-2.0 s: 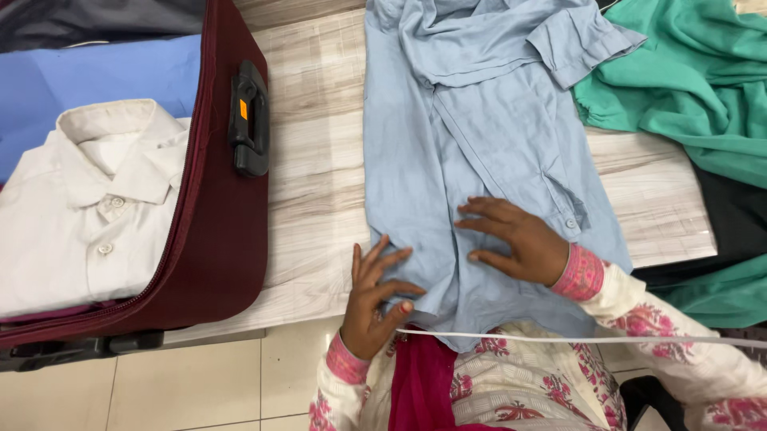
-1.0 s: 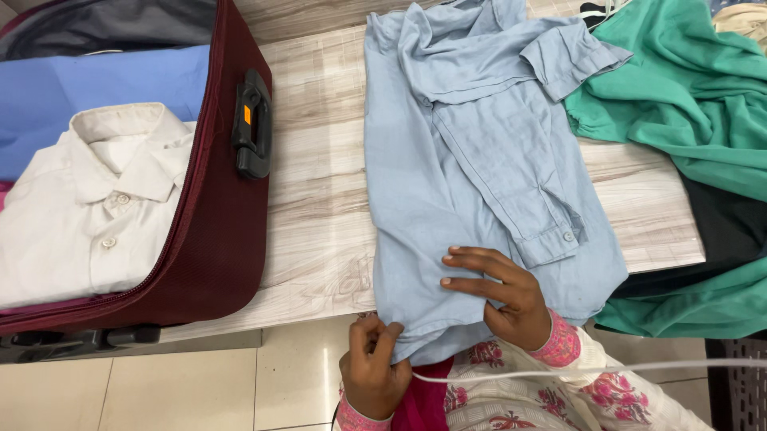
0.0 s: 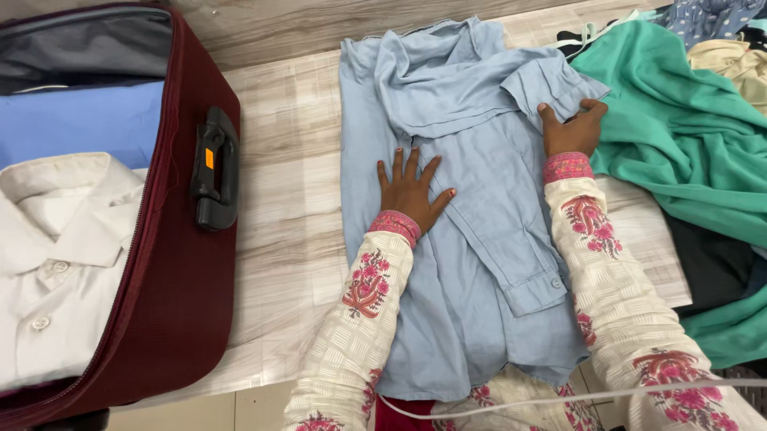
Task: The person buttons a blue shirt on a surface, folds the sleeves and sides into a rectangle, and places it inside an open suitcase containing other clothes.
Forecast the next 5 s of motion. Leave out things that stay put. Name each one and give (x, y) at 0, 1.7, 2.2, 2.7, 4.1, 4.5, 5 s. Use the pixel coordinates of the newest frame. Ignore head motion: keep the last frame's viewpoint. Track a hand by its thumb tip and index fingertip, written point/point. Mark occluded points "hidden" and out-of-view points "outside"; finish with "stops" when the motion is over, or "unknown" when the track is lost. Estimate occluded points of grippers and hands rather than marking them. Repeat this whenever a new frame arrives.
light blue button-up shirt: (461, 198) (465, 203) (468, 210) (467, 209) (440, 178) (435, 185) (437, 178)
left hand: (455, 190)/(437, 156) (398, 145)/(408, 136) (410, 164)/(387, 134) (397, 169)/(398, 145) (425, 269)/(411, 246) (411, 298)/(420, 258) (407, 272)/(411, 242)
right hand: (543, 107)/(586, 104) (549, 41)/(531, 39) (490, 293)/(472, 298) (504, 312)/(484, 310) (435, 160)/(444, 120) (433, 255)/(412, 198) (455, 158)/(446, 158)

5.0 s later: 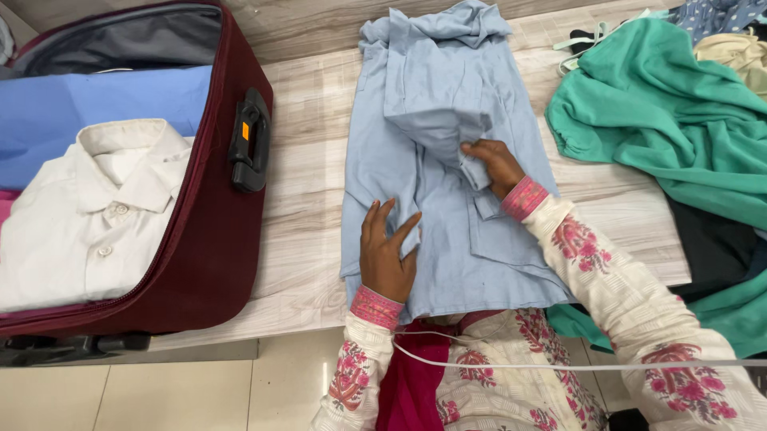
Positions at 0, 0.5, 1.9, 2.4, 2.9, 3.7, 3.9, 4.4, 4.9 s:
left hand: (414, 241)/(418, 215) (474, 279)/(466, 236) (360, 276)/(359, 251) (332, 271)/(335, 267) (338, 302)/(338, 295) (367, 278)/(344, 266) (355, 288)/(362, 289) (310, 293)/(303, 285) (342, 252)/(333, 222)
right hand: (465, 147)/(457, 148) (487, 134)/(484, 150) (440, 194)/(429, 187) (440, 194)/(430, 188) (440, 194)/(431, 189) (442, 192)/(432, 187) (442, 193)/(432, 189) (455, 200)/(444, 183) (595, 220)/(591, 194)

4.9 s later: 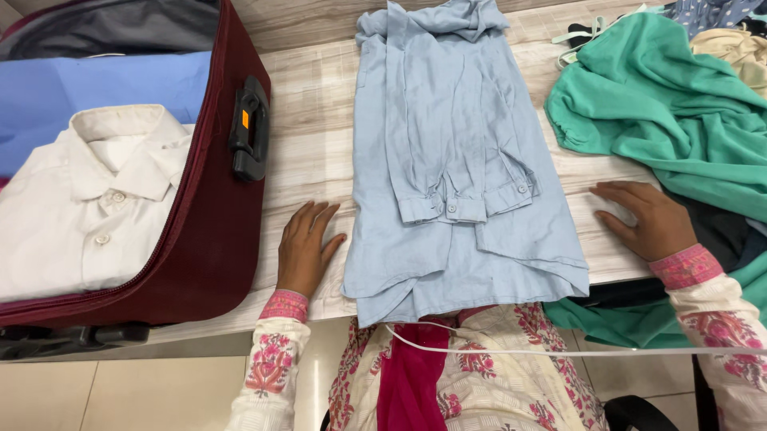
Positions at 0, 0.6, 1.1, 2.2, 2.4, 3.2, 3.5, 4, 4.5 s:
light blue button-up shirt: (453, 158) (456, 157) (453, 163) (449, 150) (446, 145) (444, 150) (441, 147) stops
left hand: (343, 238)/(335, 208) (361, 202)/(382, 169) (370, 217)/(410, 203) (367, 208)/(361, 179) (360, 205)/(360, 176) (356, 200)/(358, 177) (364, 206)/(357, 173) (363, 211)/(352, 168) (349, 192)/(348, 167)
right hand: (595, 213)/(592, 187) (551, 181)/(518, 160) (533, 201)/(496, 188) (540, 170)/(550, 181) (540, 136)/(550, 126) (408, 160)/(409, 159) (411, 152)/(422, 158) (406, 147)/(410, 146) (416, 135)/(417, 131)

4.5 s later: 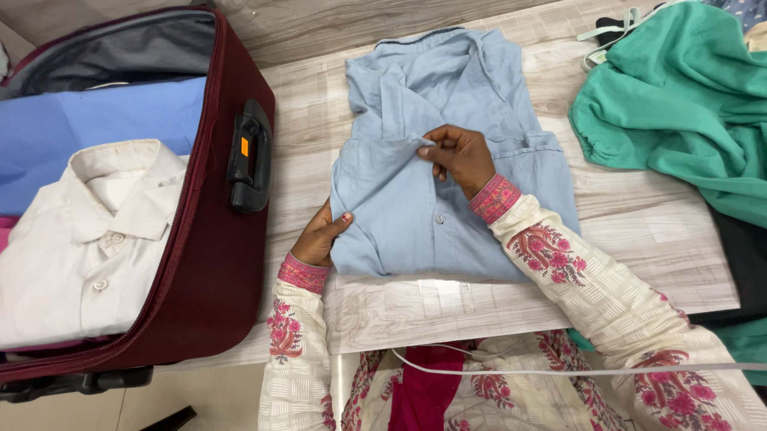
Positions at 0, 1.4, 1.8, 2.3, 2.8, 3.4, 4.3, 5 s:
left hand: (353, 217)/(352, 187) (317, 278)/(317, 275) (432, 203)/(424, 174) (434, 179)/(441, 173) (451, 206)/(438, 178) (378, 177)/(378, 154) (344, 180)/(384, 155) (371, 187)/(381, 193)
right hand: (422, 153)/(423, 148) (462, 161)/(463, 145) (458, 169)/(466, 157) (495, 123)/(494, 115) (451, 172)/(453, 149) (472, 130)/(476, 120) (522, 149)/(494, 139) (537, 163)/(522, 153)

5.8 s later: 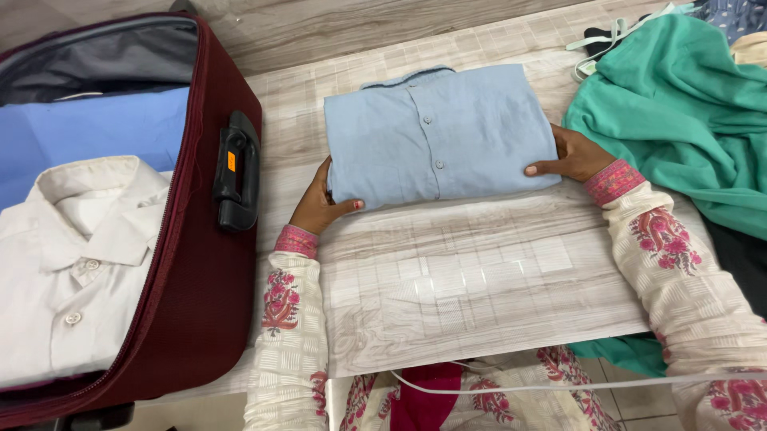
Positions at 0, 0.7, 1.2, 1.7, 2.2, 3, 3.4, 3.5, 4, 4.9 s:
light blue button-up shirt: (439, 135) (437, 160) (425, 142) (427, 140) (428, 146) (427, 135) (435, 140) (484, 99) (444, 214) (432, 191)
left hand: (361, 203)/(334, 157) (356, 182)/(314, 150) (343, 173)/(317, 140) (399, 216)/(377, 161) (431, 210)/(422, 186) (487, 189)/(479, 137) (480, 128)/(467, 131) (451, 86)/(462, 95) (416, 280)/(415, 260) (360, 188)/(328, 168)
right hand: (530, 169)/(525, 132) (524, 141)/(528, 135) (507, 128)/(522, 88) (480, 174)/(478, 135) (450, 203)/(439, 186) (528, 122)/(531, 137) (632, 85)/(600, 118) (641, 83)/(604, 120) (604, 101)/(582, 127) (519, 156)/(531, 124)

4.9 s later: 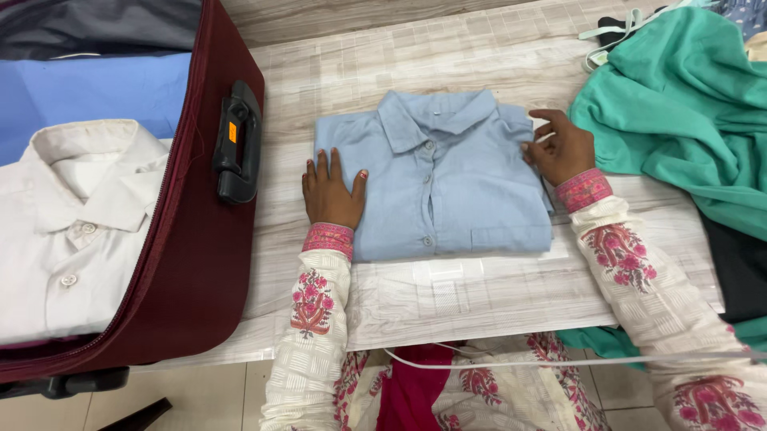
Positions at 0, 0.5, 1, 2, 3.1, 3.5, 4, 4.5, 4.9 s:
light blue button-up shirt: (434, 180) (424, 179) (429, 179) (427, 178) (429, 179) (427, 178) (436, 171) (429, 171) (395, 186)
left hand: (362, 172)/(331, 149) (426, 200)/(407, 205) (429, 203)/(425, 205) (343, 180)/(322, 166) (320, 130)/(309, 122) (321, 135)/(311, 118) (332, 120)/(320, 102) (359, 185)/(311, 167) (305, 200)/(283, 135)
right hand: (523, 150)/(536, 118) (457, 206)/(453, 198) (450, 233)/(437, 220) (495, 164)/(503, 136) (520, 103)/(522, 88) (492, 131)/(498, 117) (502, 117)/(502, 94) (502, 151)/(527, 116) (459, 159)/(451, 113)

